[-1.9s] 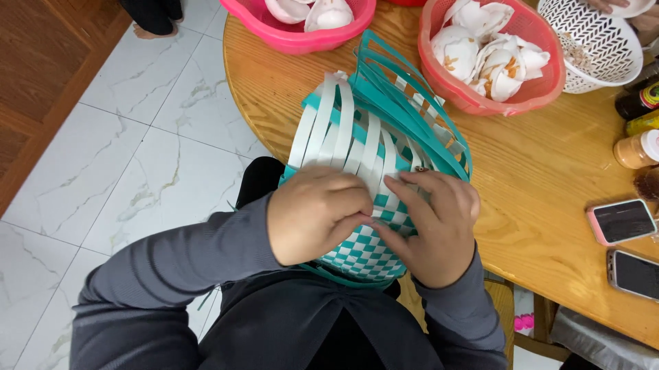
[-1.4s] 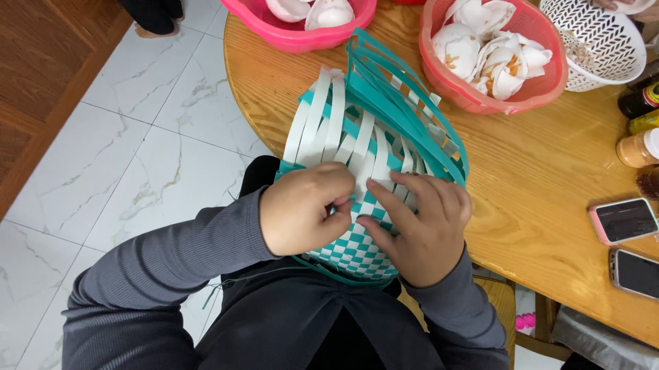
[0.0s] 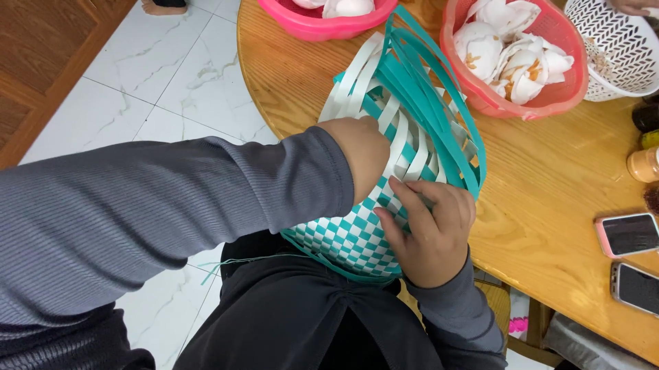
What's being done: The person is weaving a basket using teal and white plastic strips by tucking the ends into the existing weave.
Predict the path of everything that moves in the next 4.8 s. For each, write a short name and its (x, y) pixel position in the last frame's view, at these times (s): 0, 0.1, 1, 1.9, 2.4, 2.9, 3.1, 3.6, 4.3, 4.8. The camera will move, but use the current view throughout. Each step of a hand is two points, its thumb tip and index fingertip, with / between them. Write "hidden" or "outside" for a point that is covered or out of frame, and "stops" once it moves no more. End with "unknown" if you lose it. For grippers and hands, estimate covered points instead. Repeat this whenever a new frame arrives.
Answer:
left hand: (350, 181)/(347, 177) (353, 181)/(349, 172) (363, 217)/(362, 212) (371, 242)/(359, 239) (361, 211)/(350, 224) (380, 209)/(353, 214) (371, 243)/(361, 201) (330, 197)/(328, 173) (328, 173)/(338, 178) (325, 182)/(324, 186)
right hand: (378, 202)/(393, 178) (381, 202)/(395, 180) (380, 224)/(401, 150) (373, 189)/(370, 194) (370, 199)/(395, 201) (368, 198)/(353, 177) (376, 202)/(379, 199) (385, 191)/(377, 190) (377, 195)/(366, 194) (378, 202)/(366, 192)

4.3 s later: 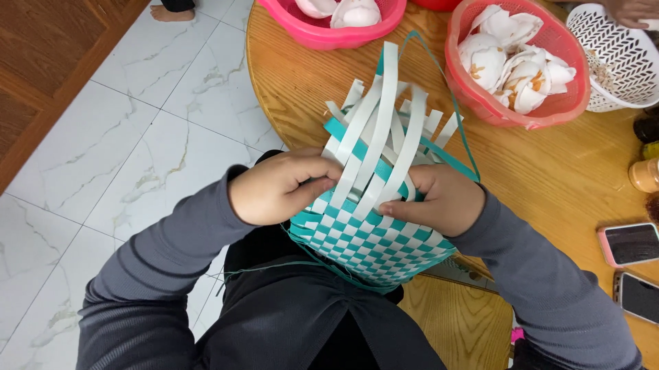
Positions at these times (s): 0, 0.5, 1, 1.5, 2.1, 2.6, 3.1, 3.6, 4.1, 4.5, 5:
left hand: (334, 179)/(344, 184) (331, 188)/(330, 192) (328, 184)/(347, 183) (329, 208)/(344, 198) (324, 206)/(350, 173) (329, 181)/(319, 187) (320, 185)/(324, 166) (302, 188)/(315, 156) (366, 178)/(371, 171) (352, 187)/(363, 154) (338, 134)/(336, 127)
right hand: (381, 201)/(371, 200) (382, 208)/(370, 198) (389, 202)/(383, 189) (383, 202)/(378, 190) (386, 195)/(377, 184) (386, 198)/(376, 181) (395, 189)/(390, 170) (391, 191)/(382, 170) (392, 197)/(384, 175) (387, 210)/(388, 187) (391, 211)/(399, 196)

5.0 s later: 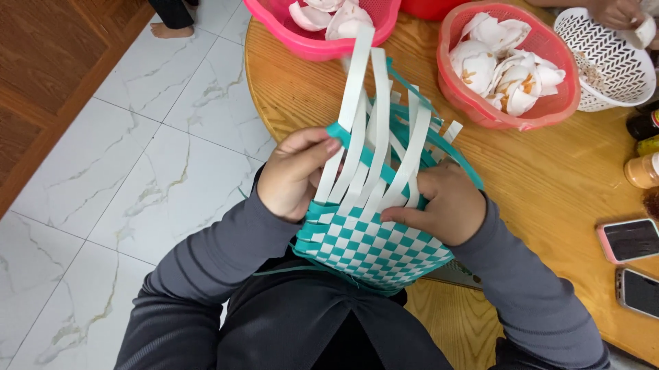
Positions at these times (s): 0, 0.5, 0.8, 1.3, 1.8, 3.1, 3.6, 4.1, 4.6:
left hand: (333, 142)/(331, 135) (344, 136)/(328, 130) (353, 155)/(351, 134) (341, 189)/(338, 175) (314, 195)/(306, 191) (329, 202)/(312, 201) (331, 198)/(313, 201) (316, 180)/(302, 192) (324, 218)/(299, 218)
right hand: (387, 215)/(395, 200) (384, 216)/(407, 204) (386, 218)/(402, 202) (387, 228)/(399, 200) (391, 223)/(399, 205) (424, 257)/(464, 236) (442, 247)/(467, 240) (429, 236)/(452, 228) (430, 232)/(435, 217)

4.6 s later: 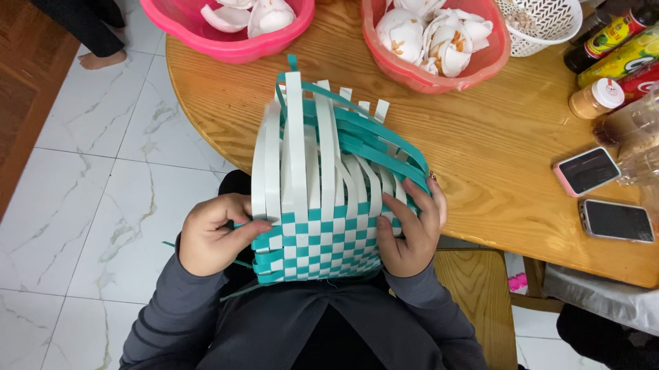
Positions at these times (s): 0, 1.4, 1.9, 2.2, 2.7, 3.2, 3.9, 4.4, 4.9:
teal and white woven basket: (332, 197) (315, 197) (512, 159) (509, 155) (375, 133) (379, 133) (387, 157) (361, 185) (381, 176)
left hand: (272, 224)/(246, 230) (264, 189)/(251, 194) outside (479, 1)/outside (308, 20)/(290, 23) (298, 21)/(286, 29) (329, 33)/(314, 28) (331, 134)/(331, 123) (334, 166)/(332, 128)
right hand: (382, 213)/(384, 197) (401, 259)/(434, 214) (370, 237)/(425, 191) (370, 235)/(430, 182) (386, 264)/(479, 182) (503, 219)/(535, 143) (303, 62)/outside (348, 149)/(349, 144) (366, 93)/(389, 114)

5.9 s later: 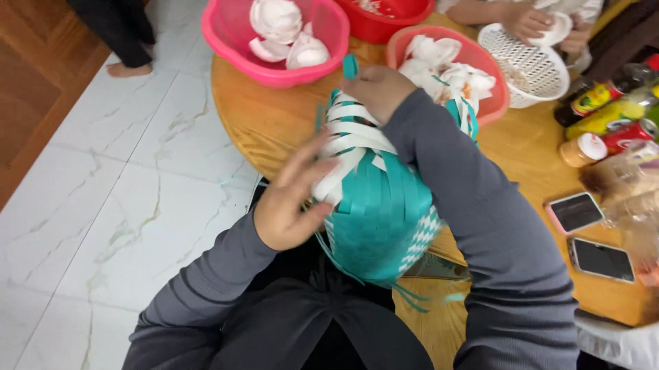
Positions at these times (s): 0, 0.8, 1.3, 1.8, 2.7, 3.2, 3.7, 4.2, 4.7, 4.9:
teal and white woven basket: (381, 185) (417, 184) (389, 189) (351, 187) (286, 174) (292, 171) (287, 173) (284, 177) stops
left hand: (331, 202)/(337, 161) (402, 296)/(407, 227) (401, 311)/(397, 277) (362, 287)/(353, 255) (313, 216)/(299, 205) (315, 221)/(304, 219) (312, 219)/(305, 212) (311, 203)/(311, 211) (318, 227)/(323, 226) (324, 229)/(318, 218)
right hand: (340, 80)/(359, 99) (512, 326)/(530, 286) (444, 323)/(458, 280) (379, 277)/(385, 252) (326, 237)/(343, 197) (319, 249)/(343, 202) (321, 244)/(343, 202) (326, 234)/(338, 197) (318, 230)/(334, 218) (318, 232)/(336, 223)

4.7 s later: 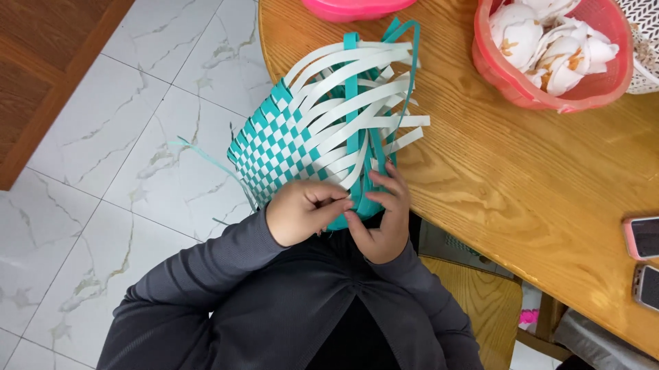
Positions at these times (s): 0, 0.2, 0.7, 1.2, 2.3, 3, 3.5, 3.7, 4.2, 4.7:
left hand: (347, 202)/(352, 202) (353, 205)/(348, 191) (345, 212)/(349, 205) (353, 217)/(356, 209) (373, 206)/(370, 195) (373, 207)/(363, 203) (376, 230)/(359, 217) (372, 218)/(352, 208) (362, 198)/(347, 200) (366, 197)/(358, 197)
right hand: (346, 206)/(367, 196) (345, 208)/(368, 202) (360, 208)/(367, 197) (369, 218)/(380, 214) (384, 198)/(393, 211) (378, 210)/(387, 216) (374, 205)/(379, 191) (382, 206)/(390, 208) (405, 279)/(384, 238) (384, 222)/(377, 227)

